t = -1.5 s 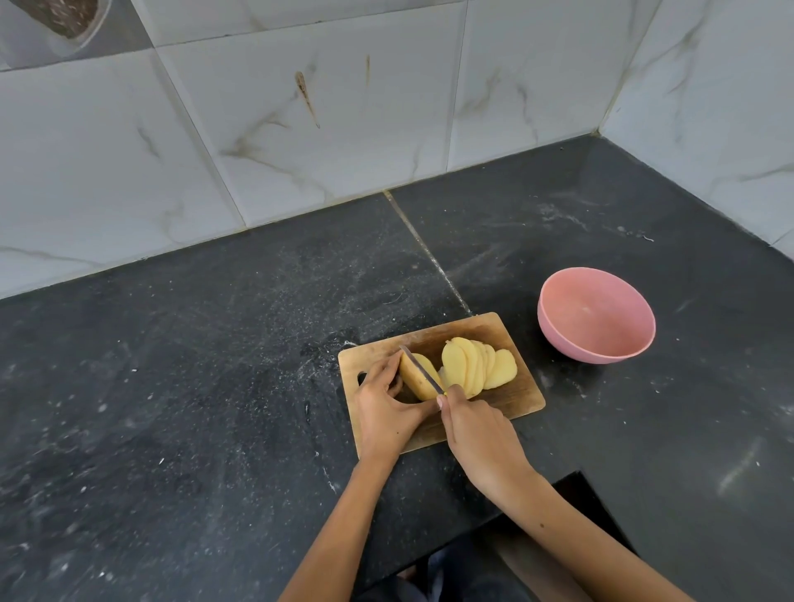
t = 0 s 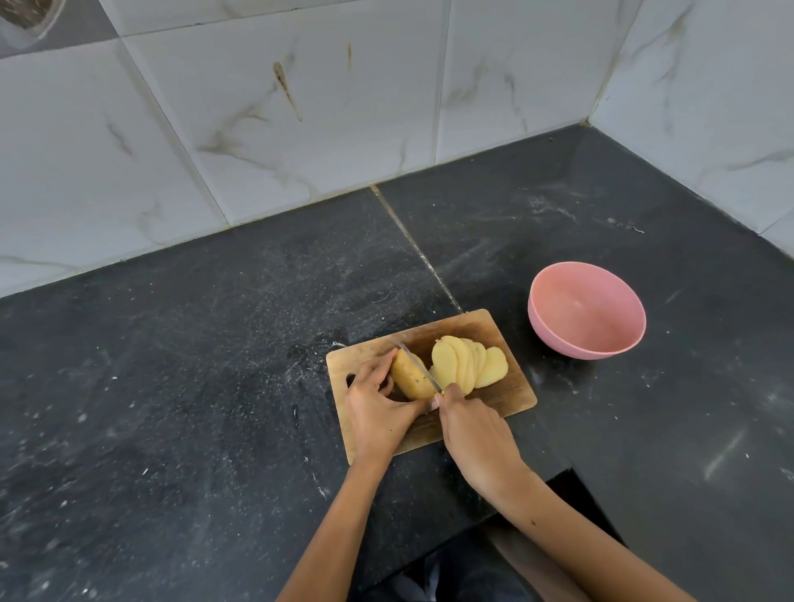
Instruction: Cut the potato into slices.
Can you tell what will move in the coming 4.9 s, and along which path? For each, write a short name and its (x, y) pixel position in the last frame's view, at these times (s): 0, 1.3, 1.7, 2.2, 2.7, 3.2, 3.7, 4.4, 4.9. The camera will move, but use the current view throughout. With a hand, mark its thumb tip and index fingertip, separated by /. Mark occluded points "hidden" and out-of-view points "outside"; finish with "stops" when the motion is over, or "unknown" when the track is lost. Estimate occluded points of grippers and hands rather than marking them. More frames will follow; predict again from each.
small knife with yellow-green handle: (429, 376) (440, 392) (437, 390) (439, 398) (437, 407) (423, 400) (420, 402) (413, 402) (414, 422)
left hand: (438, 399)/(394, 350) (425, 417)/(402, 360) (423, 413)/(410, 385) (421, 411)/(410, 385) (418, 410)/(408, 385) (407, 385)/(403, 380) (420, 379)/(398, 364) (412, 384)/(396, 358) (408, 388)/(391, 363)
right hand: (433, 395)/(440, 397) (442, 400)/(446, 424) (438, 397)/(447, 425) (436, 404)/(448, 431) (427, 405)/(441, 433) (417, 403)/(422, 411) (414, 406)/(416, 417) (414, 420)/(417, 426) (418, 449)/(415, 437)

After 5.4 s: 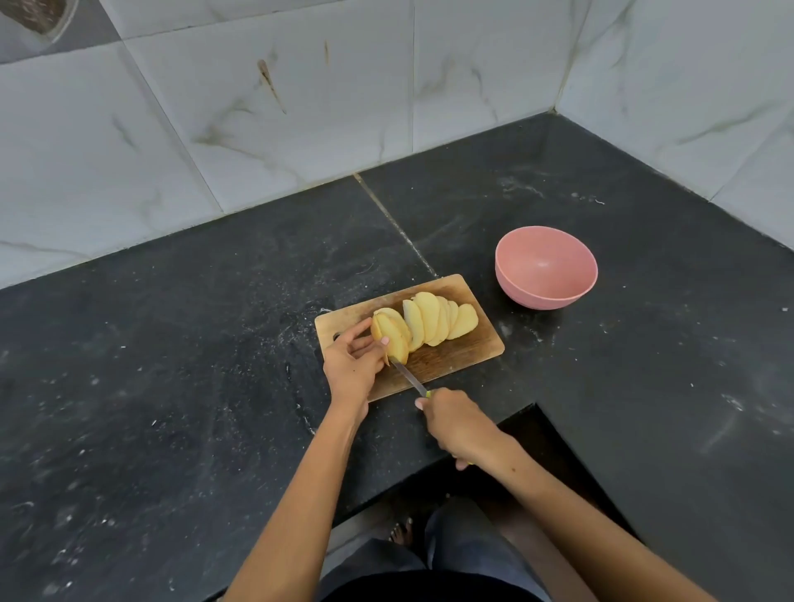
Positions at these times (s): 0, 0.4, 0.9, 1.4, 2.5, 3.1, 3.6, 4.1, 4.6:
small knife with yellow-green handle: (416, 382) (415, 352) (386, 335) (412, 374) (408, 348) (405, 340) (396, 348) (412, 368) (399, 349)
unpeeled potato piece: (388, 338) (388, 338) (380, 328) (389, 335) (382, 355) stops
left hand: (388, 337)/(371, 318) (388, 339)/(371, 319) (386, 341)/(370, 319) (400, 344)/(385, 306) (400, 371)/(382, 333) (391, 371)/(384, 332) (388, 366)/(375, 329) (389, 369)/(375, 335) (389, 371)/(375, 340)
right hand: (426, 404)/(430, 406) (414, 361)/(417, 381) (391, 360)/(398, 362) (416, 385)/(422, 398) (414, 354)/(415, 354) (409, 350)/(411, 347) (402, 360)/(405, 359) (418, 381)/(427, 385) (403, 358)/(409, 365)

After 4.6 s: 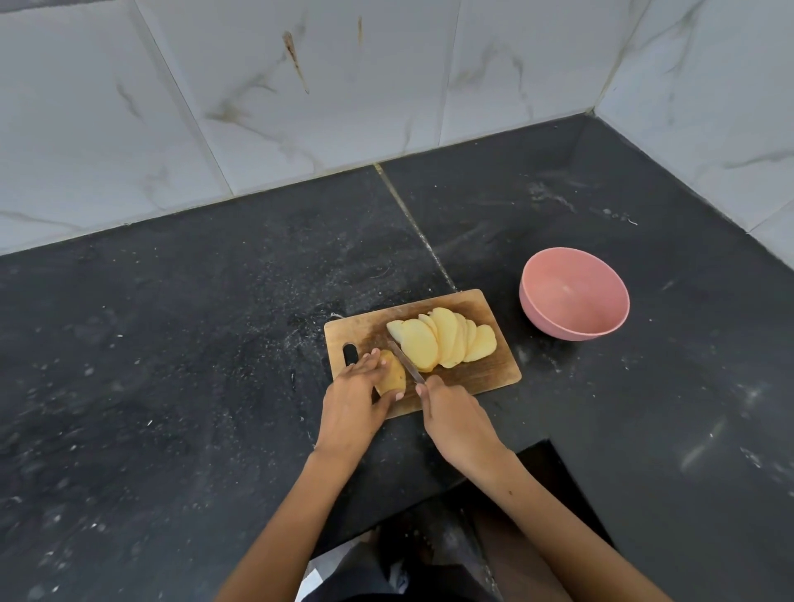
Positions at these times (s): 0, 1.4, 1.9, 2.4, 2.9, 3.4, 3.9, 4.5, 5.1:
small knife with yellow-green handle: (413, 371) (408, 372) (405, 367) (398, 365) (421, 398) (415, 378) (398, 369) (422, 410) (406, 375)
left hand: (400, 392)/(388, 356) (395, 392)/(389, 364) (392, 388)/(389, 358) (389, 387)/(389, 357) (394, 394)/(388, 370) (396, 398)/(389, 372) (389, 403)/(388, 378) stops
right hand: (417, 382)/(421, 387) (412, 382)/(417, 391) (409, 388)/(411, 382) (407, 387)/(408, 384) (430, 416)/(434, 414) (420, 387)/(425, 395) (407, 389)/(410, 385) (438, 437)/(438, 427) (410, 388)/(417, 394)

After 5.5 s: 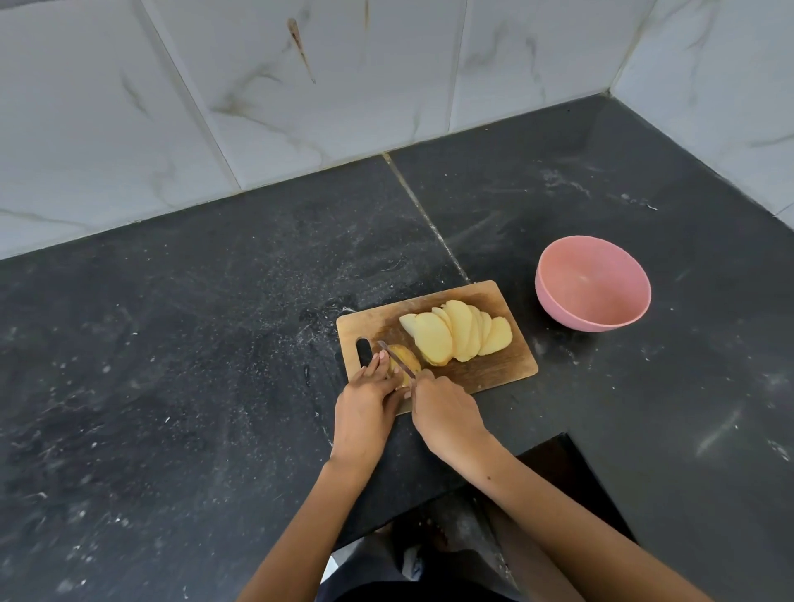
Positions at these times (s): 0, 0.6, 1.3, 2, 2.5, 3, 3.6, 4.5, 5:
small knife with yellow-green handle: (406, 369) (405, 361) (436, 409) (410, 373) (400, 368) (434, 413) (408, 376) (429, 409) (414, 384)
right hand: (416, 387)/(419, 382) (415, 381)/(417, 377) (449, 432)/(452, 425) (416, 387)/(423, 390) (413, 383)/(417, 380) (455, 446)/(453, 434) (415, 390)/(421, 391) (444, 435)/(446, 427) (419, 395)/(427, 403)

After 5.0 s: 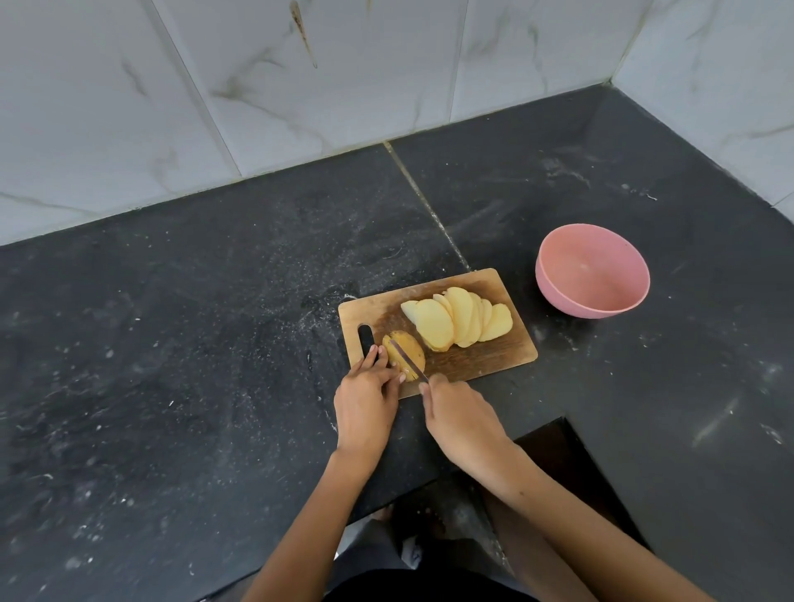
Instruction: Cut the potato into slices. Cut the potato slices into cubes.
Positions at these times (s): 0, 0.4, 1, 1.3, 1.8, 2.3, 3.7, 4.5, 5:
small knife with yellow-green handle: (416, 369) (404, 361) (415, 380) (440, 405) (412, 367) (404, 369) (446, 399) (465, 369) (440, 358)
left hand: (398, 381)/(400, 370) (394, 388)/(400, 374) (394, 383)/(399, 375) (395, 380)/(400, 373) (397, 377)/(399, 373) (395, 371)/(395, 365) (394, 348)/(394, 346) (403, 368)/(405, 347) (400, 379)/(396, 355)
right hand: (421, 378)/(428, 387) (415, 376)/(419, 373) (430, 399)/(432, 396) (453, 425)/(457, 423) (416, 375)/(425, 384) (421, 382)/(423, 377) (460, 412)/(465, 407) (469, 383)/(473, 401) (444, 367)/(448, 374)

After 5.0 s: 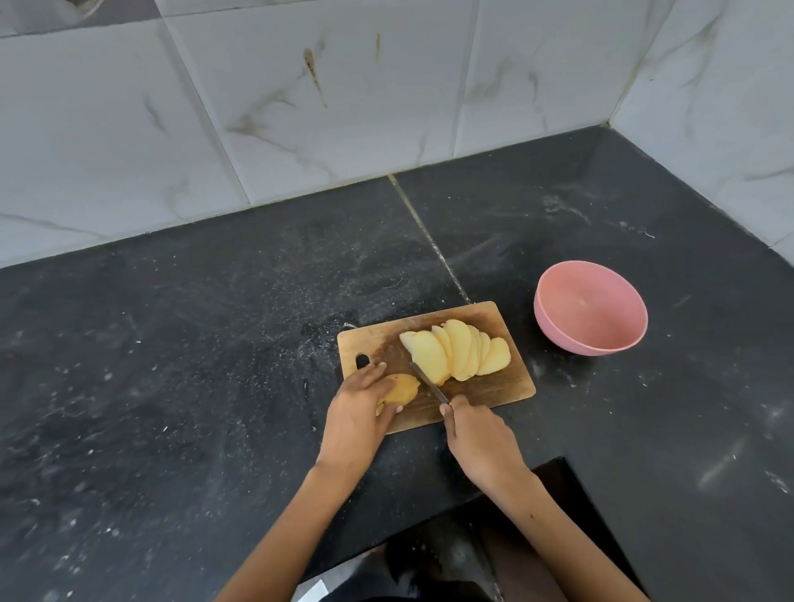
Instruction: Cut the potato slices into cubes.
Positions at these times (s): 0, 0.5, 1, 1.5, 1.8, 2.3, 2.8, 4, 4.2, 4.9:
small knife with yellow-green handle: (437, 391) (424, 392) (428, 399) (442, 425) (432, 408) (413, 390) (441, 436) (425, 420) (438, 435) (404, 393)
left hand: (396, 412)/(393, 386) (404, 409)/(405, 389) (408, 408)/(408, 394) (408, 406)/(410, 396) (400, 408)/(402, 392) (404, 408)/(404, 396) (402, 404)/(404, 392) (400, 418)/(402, 410) stops
right hand: (441, 401)/(445, 408) (426, 400)/(432, 407) (432, 415)/(438, 413) (447, 439)/(455, 445) (435, 415)/(437, 425) (419, 403)/(423, 406) (445, 447)/(449, 456) (432, 437)/(437, 438) (443, 450)/(450, 459) (410, 400)/(416, 408)

